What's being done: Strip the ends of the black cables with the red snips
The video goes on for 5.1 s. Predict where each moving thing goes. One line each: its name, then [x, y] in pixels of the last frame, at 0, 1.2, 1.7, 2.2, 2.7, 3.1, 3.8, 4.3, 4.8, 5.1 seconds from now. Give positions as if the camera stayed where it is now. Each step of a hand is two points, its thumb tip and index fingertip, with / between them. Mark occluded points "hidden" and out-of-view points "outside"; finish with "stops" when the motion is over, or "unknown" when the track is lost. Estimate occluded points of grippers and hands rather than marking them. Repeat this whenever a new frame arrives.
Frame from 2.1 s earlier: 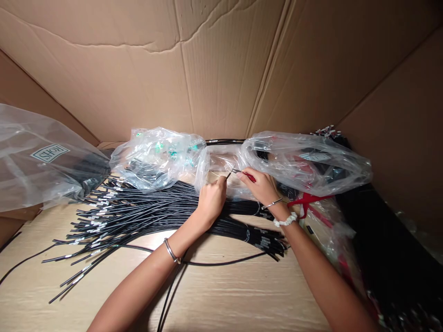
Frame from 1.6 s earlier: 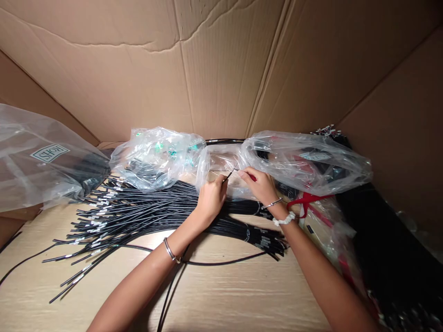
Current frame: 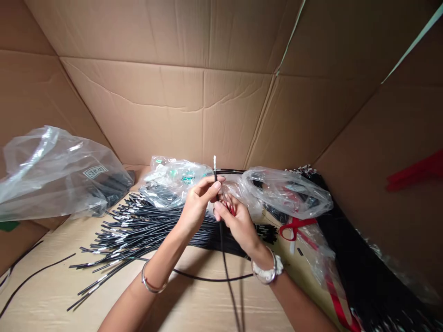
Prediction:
red snips: [229, 206] [210, 213] [218, 213] [227, 214] [230, 205] [234, 203] [240, 205] [244, 207] [248, 215] [248, 217]
black cable: [224, 256] [198, 241] [206, 236] [219, 235] [225, 228] [230, 228] [238, 229] [215, 205] [219, 206] [220, 205]
left hand: [219, 181]/[223, 178] [166, 179]/[171, 187] [168, 183]/[169, 193] [175, 200]/[180, 206] [178, 185]/[177, 192] [180, 182]/[182, 183] [187, 190]/[182, 198] [189, 197]/[190, 200] [194, 191]/[193, 195] [199, 190]/[198, 195]
right hand: [215, 201]/[215, 208] [196, 215]/[188, 223] [202, 217]/[195, 231] [211, 217]/[208, 226] [213, 205]/[210, 216] [217, 198]/[212, 211] [221, 203]/[218, 217] [225, 205]/[223, 219] [231, 210]/[227, 215] [231, 211]/[228, 213]

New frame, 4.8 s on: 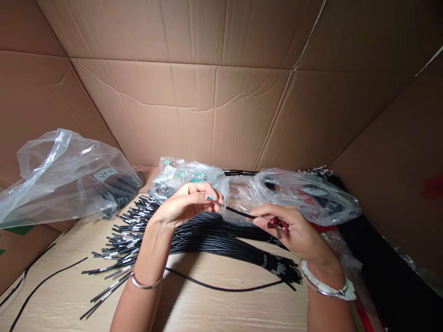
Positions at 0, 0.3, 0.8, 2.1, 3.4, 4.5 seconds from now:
red snips: [278, 226] [280, 230] [284, 232] [289, 241] [286, 252] [291, 261]
black cable: [244, 215] [246, 215] [246, 218] [254, 210] [254, 229] [257, 232]
left hand: [217, 199]/[214, 202] [222, 198]/[220, 202] [221, 201]/[222, 208] [233, 205]/[226, 206] [236, 234]/[251, 236] [257, 224]/[248, 233]
right hand: [257, 219]/[252, 225] [259, 221]/[253, 223] [259, 225]/[255, 225] [267, 215]/[254, 211] [259, 227]/[249, 235] [261, 231]/[252, 233]

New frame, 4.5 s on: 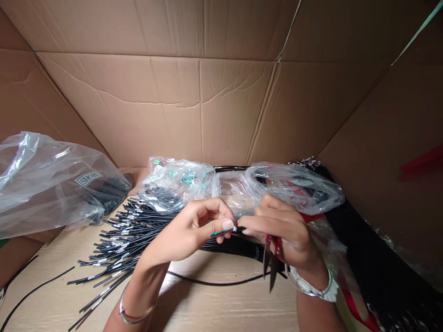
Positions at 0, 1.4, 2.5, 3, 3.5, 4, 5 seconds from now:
red snips: [273, 255] [258, 225] [287, 229] [290, 228] [297, 229] [303, 227] [304, 224]
black cable: [240, 229] [235, 205] [259, 241] [263, 239] [266, 241] [268, 252] [272, 250]
left hand: [239, 222]/[232, 230] [233, 203]/[229, 207] [243, 227]/[240, 231] [244, 227]/[240, 238] [256, 234]/[256, 249] [264, 240]/[260, 258] [263, 241]/[258, 257]
right hand: [245, 227]/[236, 230] [236, 208]/[234, 214] [269, 230]/[267, 228] [265, 227]/[293, 248] [274, 232]/[323, 252] [272, 238]/[332, 255] [268, 237]/[332, 255]

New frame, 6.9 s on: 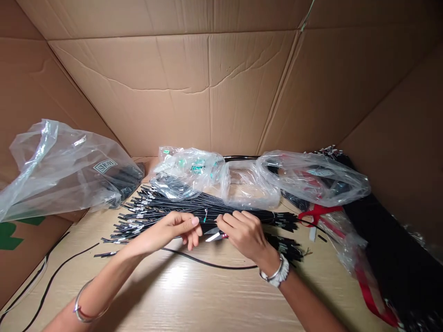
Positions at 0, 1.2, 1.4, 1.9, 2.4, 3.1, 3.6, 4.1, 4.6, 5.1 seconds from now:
red snips: [218, 235] [234, 238] [235, 238] [237, 241] [238, 240] [240, 232] [246, 216] [250, 220] [255, 223] [255, 231]
black cable: [213, 221] [223, 219] [223, 219] [225, 221] [227, 220] [263, 207] [276, 212] [282, 212] [286, 213] [287, 215]
left hand: [202, 218]/[201, 236] [219, 223]/[225, 225] [219, 224]/[225, 225] [220, 227]/[226, 226] [220, 230]/[228, 224] [223, 218]/[228, 216] [224, 215]/[228, 224] [232, 221]/[226, 222] [236, 218]/[227, 226] [235, 222]/[226, 233]
right hand: [224, 220]/[220, 226] [228, 237]/[228, 228] [228, 236]/[227, 228] [229, 237]/[228, 229] [230, 235]/[230, 227] [234, 225]/[229, 223] [234, 212]/[232, 217] [233, 218]/[235, 223] [240, 218]/[240, 223] [240, 225]/[238, 228]

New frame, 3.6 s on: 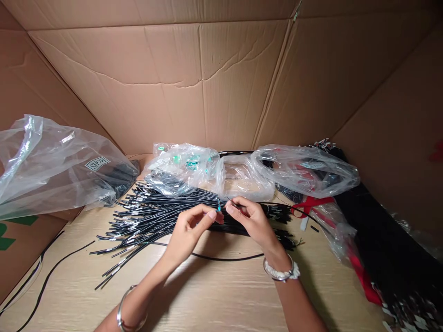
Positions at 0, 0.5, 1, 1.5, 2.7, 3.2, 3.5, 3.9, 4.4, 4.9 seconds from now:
red snips: [239, 208] [242, 212] [247, 215] [247, 222] [244, 216] [243, 215] [242, 215] [244, 213] [248, 206] [246, 193]
black cable: [267, 203] [273, 203] [276, 204] [277, 205] [276, 206] [278, 204] [278, 204] [280, 204] [280, 206] [277, 200]
teal foil scrap: [219, 207] [217, 206] [218, 204] [220, 208] [180, 169] hidden hidden hidden hidden hidden
left hand: [216, 208]/[221, 216] [224, 213]/[219, 215] [227, 210]/[220, 219] [226, 214]/[219, 225] [185, 171]/[180, 181] [189, 176]/[186, 182] [190, 175]/[188, 174] [192, 161]/[194, 157] [221, 201]/[221, 198] [208, 179]/[209, 190]
right hand: [226, 205]/[225, 210] [225, 211]/[228, 216] [232, 211]/[233, 216] [232, 217]/[230, 220] [231, 211]/[229, 217] [230, 208]/[227, 213] [230, 208]/[227, 214] [231, 207]/[229, 213] [235, 201]/[235, 211] [229, 187]/[233, 201]

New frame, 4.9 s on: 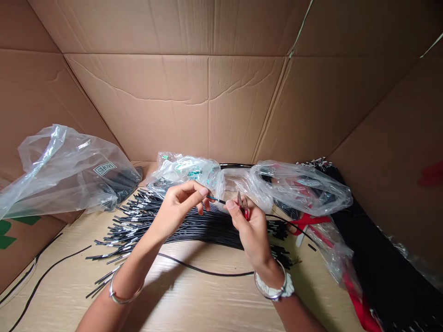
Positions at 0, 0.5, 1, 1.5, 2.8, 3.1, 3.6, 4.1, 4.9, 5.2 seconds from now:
red snips: [244, 207] [247, 204] [250, 202] [251, 200] [242, 202] [241, 207] [246, 208] [249, 214] [258, 200] [259, 201]
black cable: [271, 216] [270, 205] [270, 210] [269, 211] [267, 208] [268, 205] [275, 208] [273, 203] [235, 203] [236, 207]
left hand: [210, 191]/[210, 201] [207, 184]/[207, 196] [214, 191]/[213, 192] [216, 187]/[216, 192] [205, 192]/[200, 198] [202, 201]/[196, 211] [207, 211]/[199, 220] [213, 221]/[210, 229] [216, 206]/[218, 204] [211, 206]/[220, 211]
right hand: [228, 200]/[231, 213] [231, 195]/[231, 206] [232, 195]/[234, 211] [232, 194]/[231, 208] [224, 197]/[225, 210] [221, 201]/[228, 216] [226, 203]/[236, 218] [225, 216]/[234, 225] [240, 197]/[240, 211] [239, 198]/[243, 212]

